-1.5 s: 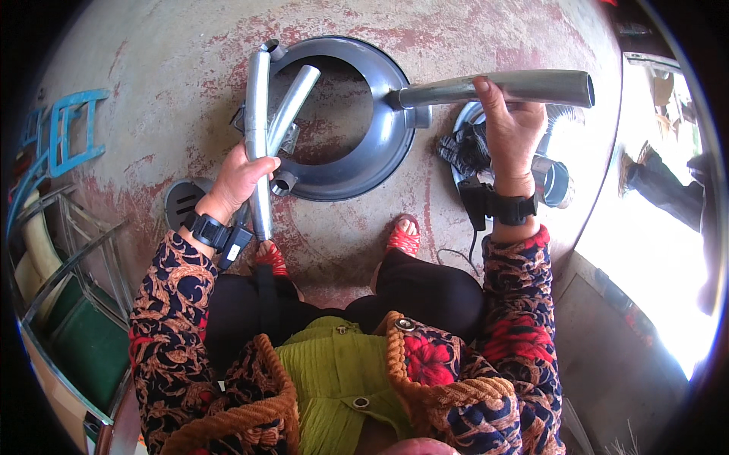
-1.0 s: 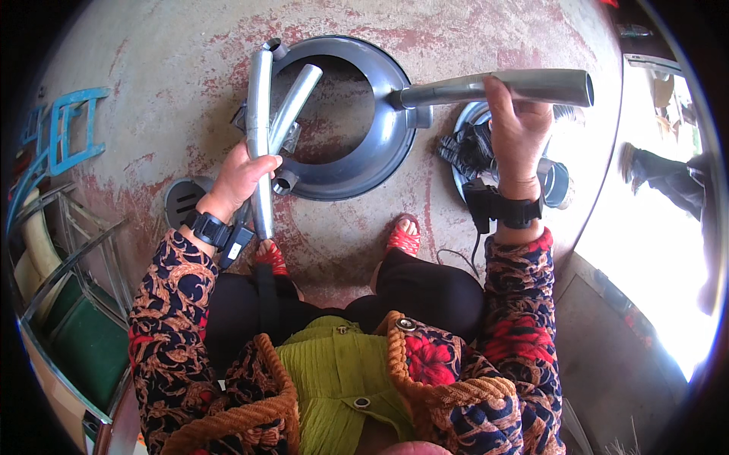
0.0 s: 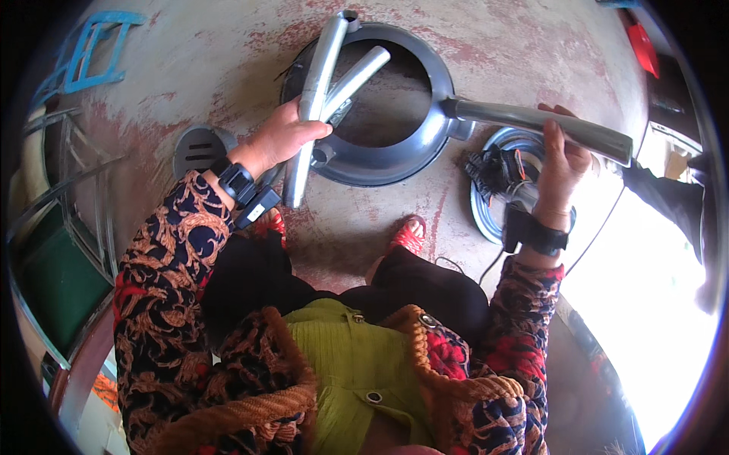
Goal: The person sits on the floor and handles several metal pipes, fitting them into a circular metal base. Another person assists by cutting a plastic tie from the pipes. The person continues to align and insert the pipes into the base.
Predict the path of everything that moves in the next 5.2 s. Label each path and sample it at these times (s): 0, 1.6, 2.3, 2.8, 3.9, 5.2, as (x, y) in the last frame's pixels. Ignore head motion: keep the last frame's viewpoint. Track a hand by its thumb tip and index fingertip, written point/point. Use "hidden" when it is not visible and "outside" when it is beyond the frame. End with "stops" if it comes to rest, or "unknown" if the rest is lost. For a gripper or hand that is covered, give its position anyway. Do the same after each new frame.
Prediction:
shiny metal pipe: (544, 123) (539, 102) stops
shiny metal pipe: (347, 88) (404, 98) (410, 82) (422, 113) (455, 165) (473, 124)
metal pipe with clear tape: (311, 108) (354, 107) (361, 90) (376, 94) (378, 98) (390, 77)
left hand: (329, 129)/(326, 116) (354, 148)/(375, 130) (368, 132)/(383, 107) (387, 119)/(390, 115) (379, 132)/(383, 121) (381, 142)/(386, 122)
right hand: (545, 120)/(554, 108) (426, 136)/(428, 103) (410, 76)/(401, 73) (417, 91)/(413, 85) (466, 197)/(450, 134) (492, 94)/(500, 75)

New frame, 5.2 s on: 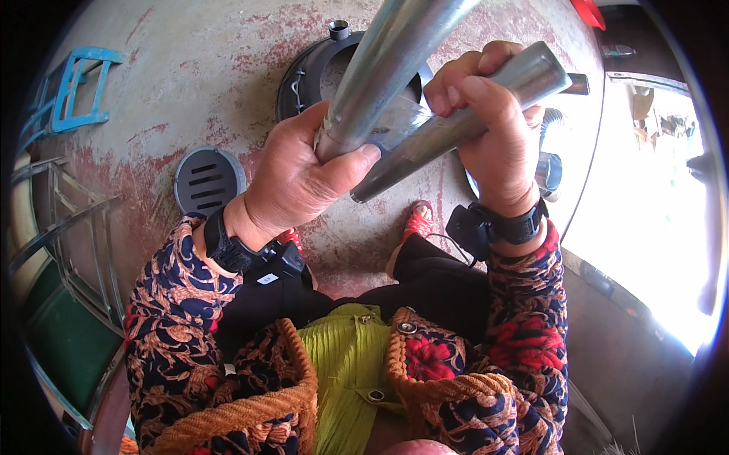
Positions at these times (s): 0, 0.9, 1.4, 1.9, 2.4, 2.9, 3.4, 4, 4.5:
shiny metal pipe: (461, 123) (513, 110) (396, 106) (321, 182) (283, 191) (271, 180) (289, 193) (308, 195) (285, 187)
metal pipe with clear tape: (367, 85) (226, 79) (224, 116) (218, 124) (231, 130) (239, 125) (117, 330) (410, 123) (427, 108)
left hand: (370, 155)/(371, 133) (248, 80)/(253, 84) (230, 81)/(235, 87) (225, 91)/(233, 98) (234, 108)/(242, 109) (229, 122)/(241, 111) (81, 354)/(84, 256) (438, 201)/(410, 139) (300, 181)/(301, 196)
right hand: (477, 89)/(481, 66) (573, 104)/(572, 82) (399, 98)/(405, 66) (298, 204)/(288, 166) (307, 190)/(272, 170) (303, 196)/(274, 170) (316, 205)/(288, 173) (425, 224)/(391, 178) (434, 129)/(419, 91)

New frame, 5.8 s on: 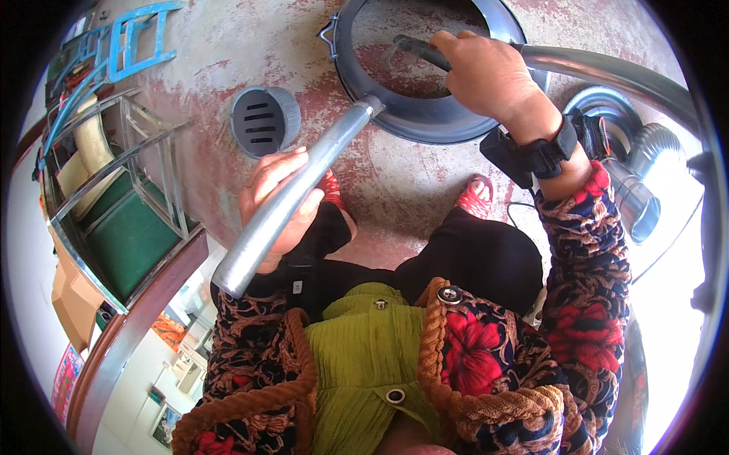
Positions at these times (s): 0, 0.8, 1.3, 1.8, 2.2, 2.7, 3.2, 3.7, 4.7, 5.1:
shiny metal pipe: (298, 188) (288, 185) (286, 184) (290, 189) (280, 198) (284, 196) (277, 185) stops
left hand: (315, 190)/(303, 161) (315, 201)/(281, 157) (316, 196)/(297, 159) (312, 199)/(284, 177) (309, 208)/(285, 175) (295, 215)/(261, 185) (285, 214)/(247, 184) (286, 220)/(250, 185) (286, 218)/(248, 184) (287, 231)/(256, 184)
right hand: (459, 66)/(443, 47) (459, 69)/(452, 46) (466, 61)/(459, 29) (409, 118)/(383, 88) (326, 179)/(291, 159) (322, 167)/(301, 148) (318, 161)/(299, 141) (331, 154)/(310, 133) (334, 158)/(311, 133) (356, 109)/(320, 69)

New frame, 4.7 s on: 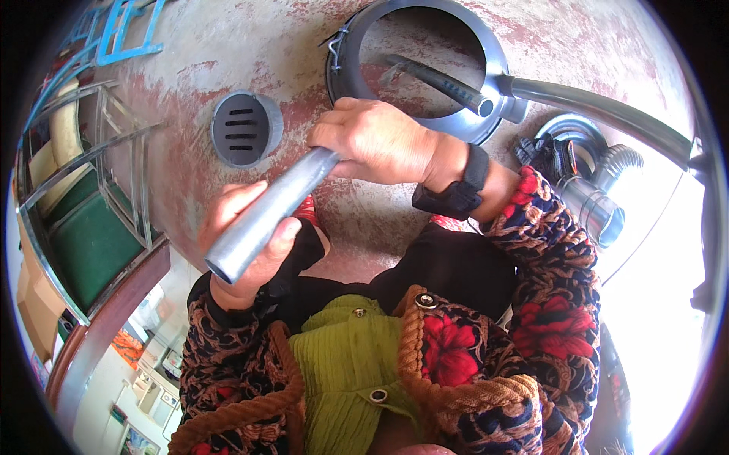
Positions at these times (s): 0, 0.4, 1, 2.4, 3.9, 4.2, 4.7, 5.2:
right hand: (337, 171)/(320, 143) (372, 124)/(344, 81) (333, 166)/(320, 142) (341, 165)/(329, 143) (343, 152)/(326, 128) (347, 158)/(330, 137) (351, 153)/(336, 134) (347, 150)/(328, 130)

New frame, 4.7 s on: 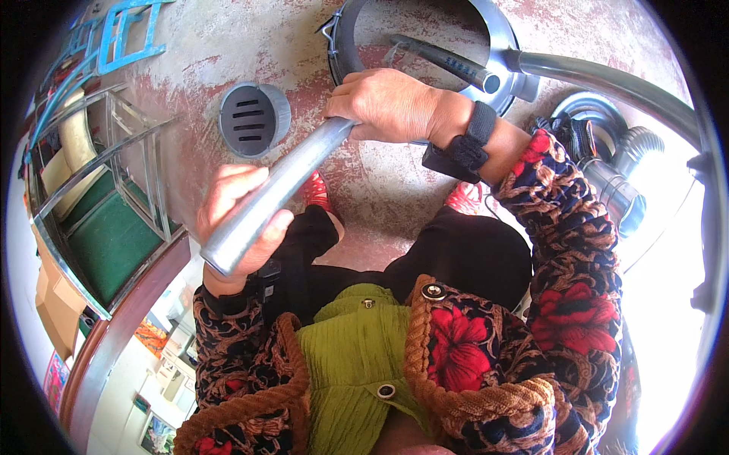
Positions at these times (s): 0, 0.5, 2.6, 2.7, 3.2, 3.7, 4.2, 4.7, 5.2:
metal pipe with clear tape: (449, 61) (449, 61) (449, 61) (449, 61) (449, 61) (449, 61) (439, 56) (441, 48) (407, 28)
left hand: (296, 216)/(261, 171) (297, 216)/(268, 175) (290, 212)/(263, 169) (287, 208)/(260, 167) (283, 207)/(255, 167) (285, 210)/(267, 176) (293, 212)/(269, 165) (296, 206)/(277, 184) (299, 206)/(273, 188)
right hand: (354, 137)/(337, 118) (349, 134)/(327, 115) (356, 131)/(345, 111) (355, 130)/(347, 110) (352, 134)/(329, 111) (355, 135)/(344, 113) (433, 63)/(428, 47) (498, 87)/(482, 50) (475, 120)/(453, 60)

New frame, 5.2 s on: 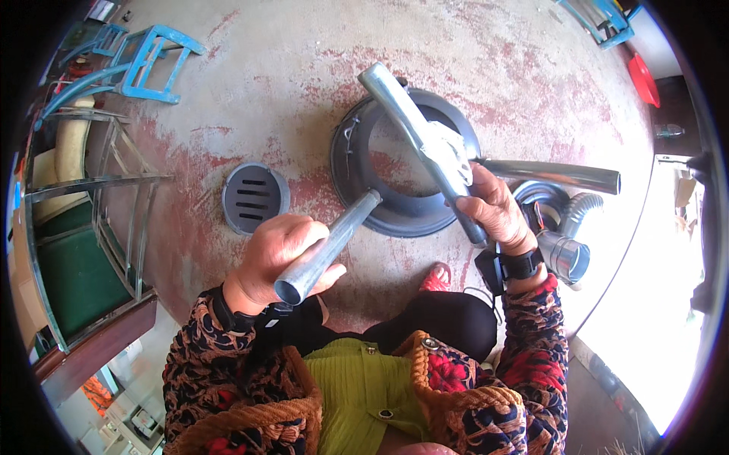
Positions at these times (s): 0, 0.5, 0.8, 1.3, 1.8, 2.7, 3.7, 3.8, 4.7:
metal pipe with clear tape: (425, 146) (489, 75) (477, 42) (426, 30) (434, 30) (417, 30) (406, 32) stops
left hand: (338, 266)/(324, 248) (343, 277)/(330, 248) (343, 278)/(333, 244) (343, 281)/(333, 244) (342, 282)/(335, 243) (338, 273)/(336, 244) (332, 267)/(334, 242) stops
right hand: (463, 207)/(446, 168) (472, 115)/(459, 76) (438, 66)/(445, 47) (404, 62)/(412, 45) (410, 59)/(420, 42) (405, 59)/(401, 49) (392, 52)/(415, 45) stops

